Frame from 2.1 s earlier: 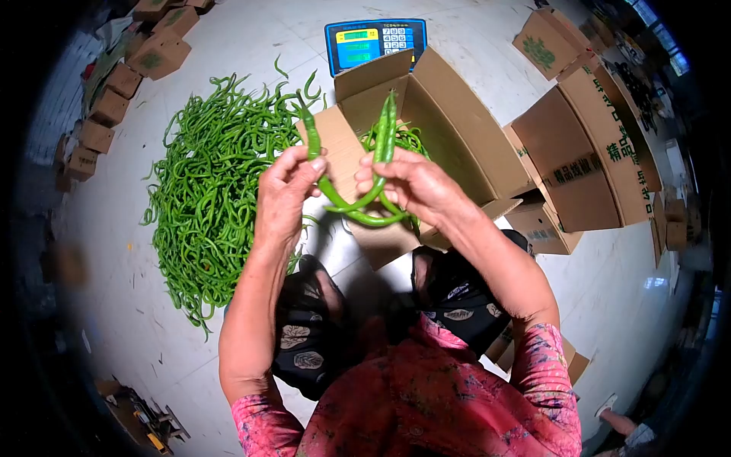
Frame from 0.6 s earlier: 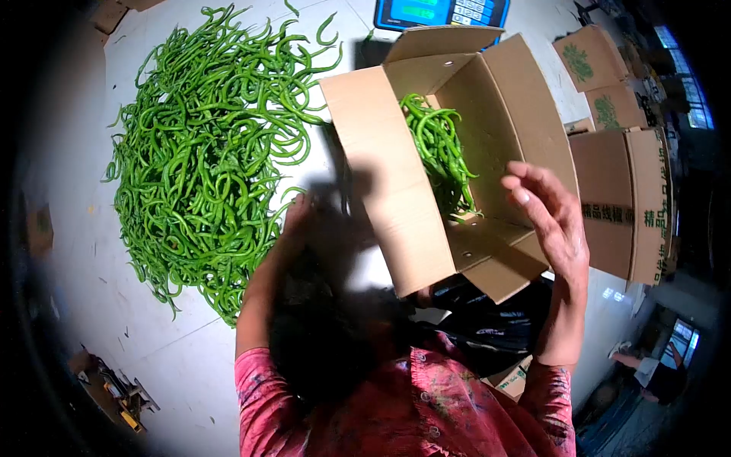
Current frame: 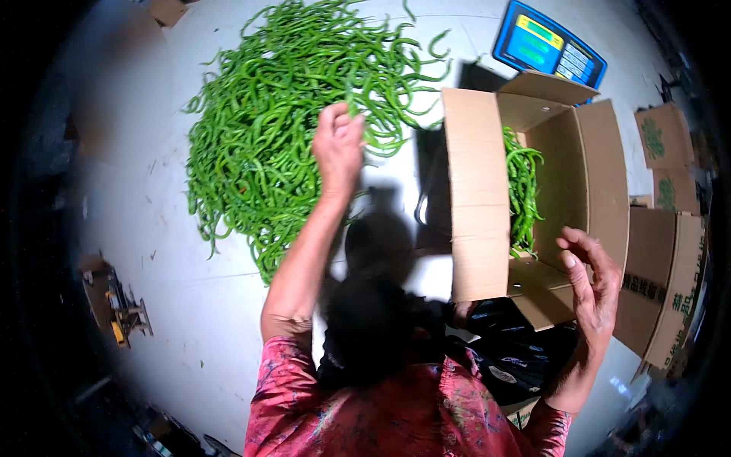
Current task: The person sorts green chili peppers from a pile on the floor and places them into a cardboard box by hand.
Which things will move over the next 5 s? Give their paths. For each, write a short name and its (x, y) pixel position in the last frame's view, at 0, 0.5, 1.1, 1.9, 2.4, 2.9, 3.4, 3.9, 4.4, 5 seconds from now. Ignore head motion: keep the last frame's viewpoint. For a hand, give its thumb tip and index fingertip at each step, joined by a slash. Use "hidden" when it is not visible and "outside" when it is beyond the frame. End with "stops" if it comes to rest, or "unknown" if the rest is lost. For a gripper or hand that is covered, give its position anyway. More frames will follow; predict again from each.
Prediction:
bunch of green chili peppers: hidden hidden hidden hidden (262, 145) (364, 246) (556, 287) (554, 277) (499, 248) (537, 267)
left hand: (361, 119)/(351, 107) (392, 215)/(395, 198) (312, 182)/(280, 152) (323, 155)/(313, 123) (266, 150)/(259, 129) (362, 282)/(364, 185) (560, 297)/(568, 247) (554, 330)/(570, 243) (532, 275)/(528, 189) (543, 284)/(560, 212)
right hand: (569, 255)/(570, 234) (600, 242)/(595, 222) (547, 242)/(540, 228) (521, 268)/(522, 248) (520, 288)/(519, 268) (480, 337)/(497, 274) (592, 316)/(568, 300) (622, 253)/(607, 246) (662, 237)/(653, 231) (589, 278)/(563, 261)

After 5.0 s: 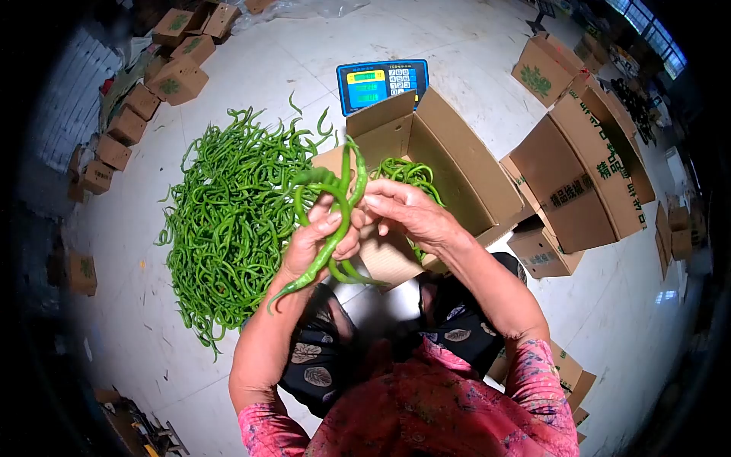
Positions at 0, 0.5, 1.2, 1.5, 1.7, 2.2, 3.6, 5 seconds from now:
bunch of green chili peppers: (337, 211) (345, 210) (342, 213) (366, 216) (377, 217) (423, 198) (450, 198) hidden
left hand: (336, 215)/(351, 181) (355, 218)/(359, 191) (357, 208)/(354, 188) (370, 203)/(376, 189) (384, 226)/(381, 189) (337, 190)/(334, 182) (419, 183)/(420, 185) (233, 313)/(232, 309)
right hand: (369, 196)/(360, 201) (423, 153)/(419, 161) (410, 182)/(409, 169) (375, 208)/(378, 201) (371, 211)/(370, 211) (414, 168)/(413, 175) (457, 166)/(442, 173) (405, 194)/(397, 190)

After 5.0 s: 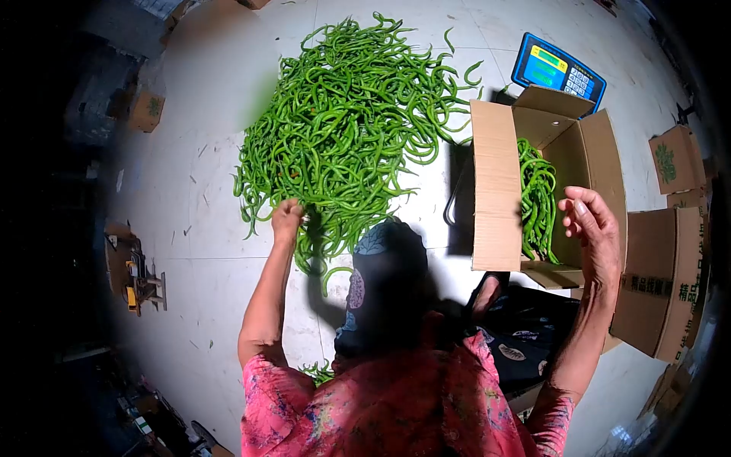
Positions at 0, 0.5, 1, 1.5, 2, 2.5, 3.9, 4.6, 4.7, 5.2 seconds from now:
bunch of green chili peppers: hidden hidden hidden hidden (332, 178) (334, 88) (546, 176) (571, 192) (580, 194) (602, 199)
green chili pepper: hidden hidden hidden hidden hidden hidden hidden (481, 116) (446, 89) hidden
green chili pepper: hidden hidden hidden hidden hidden hidden hidden (502, 238) (517, 237) (526, 220)
left hand: (299, 205)/(299, 201) (307, 205)/(308, 195) (314, 195)/(311, 193) (351, 216)/(340, 184) (338, 198)/(323, 180) (357, 124)/(343, 106) (540, 156)/(548, 153) (467, 90)/(484, 97) (428, 68)/(448, 72) (540, 166)/(538, 164)
right hand: (577, 201)/(569, 191) (544, 195)/(537, 190) (520, 201)/(517, 195) (509, 210)/(509, 203) (498, 224)/(497, 212) (482, 216)/(479, 204) (520, 221)/(508, 180) (567, 207)/(538, 169) (584, 203)/(556, 165) (608, 208)/(588, 169)

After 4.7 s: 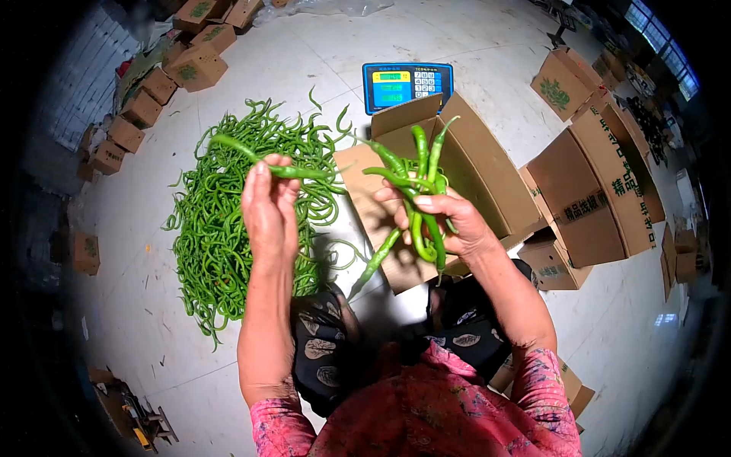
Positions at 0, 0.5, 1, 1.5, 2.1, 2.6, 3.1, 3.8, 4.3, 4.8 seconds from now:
bunch of green chili peppers: (419, 192) (446, 181) (430, 192) (462, 177) (437, 184) (447, 167) (411, 184) (448, 184) (466, 178) (455, 187)
green chili pepper: (378, 257) (382, 239) (392, 234) (348, 190) hidden hidden hidden hidden hidden hidden
left hand: (259, 164)/(278, 157) (372, 192)/(380, 187) (393, 242)/(397, 233) (334, 201)/(330, 200) (416, 190)/(424, 184) (252, 177)/(256, 166) (377, 191)/(368, 166) (314, 148)/(322, 146) (408, 167)/(407, 161) (448, 200)/(443, 199)
right hand: (421, 198)/(389, 181) (452, 186)/(423, 165) (431, 199)/(404, 176) (468, 182)/(438, 152) (422, 196)/(417, 179) (442, 172)/(432, 160) (401, 205)/(392, 188) (448, 176)/(426, 166) (470, 165)/(449, 150) (463, 169)/(444, 161)

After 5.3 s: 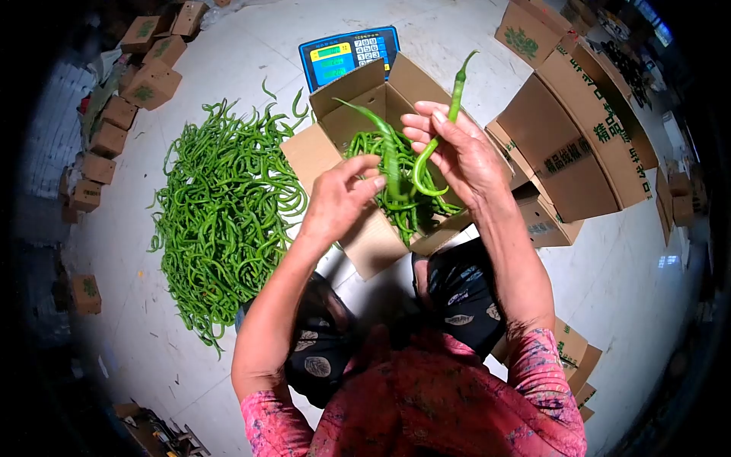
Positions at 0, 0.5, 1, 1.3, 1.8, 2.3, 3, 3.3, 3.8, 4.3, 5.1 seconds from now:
bunch of green chili peppers: (436, 139) (402, 158) hidden hidden hidden hidden hidden hidden hidden hidden hidden
left hand: (381, 176)/(378, 165) (402, 187)/(398, 185) (332, 153)/(345, 144) (312, 404)/(342, 436) (275, 360)/(268, 404) (289, 283)/(261, 302) (274, 265)/(245, 276) (212, 355)/(223, 346) (279, 340)/(267, 334) (286, 310)/(258, 302) (269, 321)/(259, 314)
right hand: (441, 113)/(421, 106) (394, 145)/(375, 140) (410, 132)/(395, 128) (380, 151)/(367, 147) (357, 180)/(345, 176) (347, 197)/(338, 192) (349, 194)/(340, 190) (345, 198)/(339, 194) (332, 204)/(329, 203) (328, 210)/(326, 210) (322, 218)/(320, 217)

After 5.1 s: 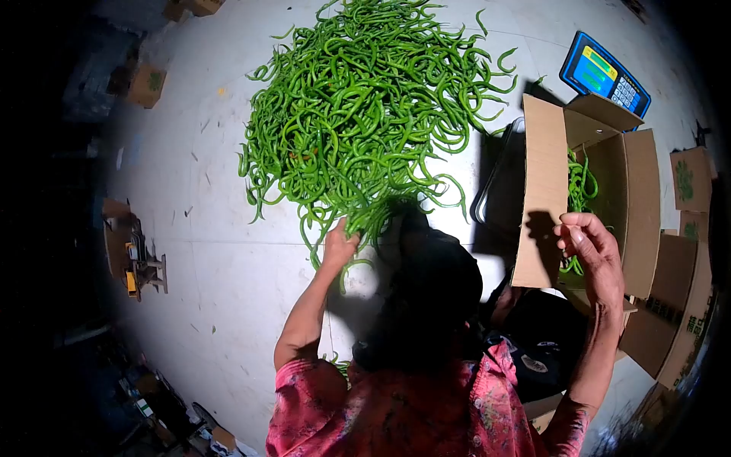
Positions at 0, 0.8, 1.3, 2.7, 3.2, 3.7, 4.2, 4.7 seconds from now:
bunch of green chili peppers: (356, 223) (239, 194) (255, 83) (565, 199) (607, 238) (625, 267) (669, 282) (692, 292)
green chili pepper: hidden hidden hidden hidden hidden (640, 190) (566, 98) (597, 155)
left hand: (357, 235)/(350, 220) (227, 158)/(241, 142) outside (585, 127)/(598, 138) (637, 212)/(622, 191) (622, 161)/(628, 167) (573, 114)/(571, 105) (609, 144)/(600, 125)
right hand: (575, 229)/(565, 221) (587, 236)/(575, 227) (584, 245)/(574, 222) (624, 222)/(604, 197) (598, 275)/(570, 234) (613, 309)/(598, 287) (667, 293)/(660, 261) (696, 295)/(695, 271)

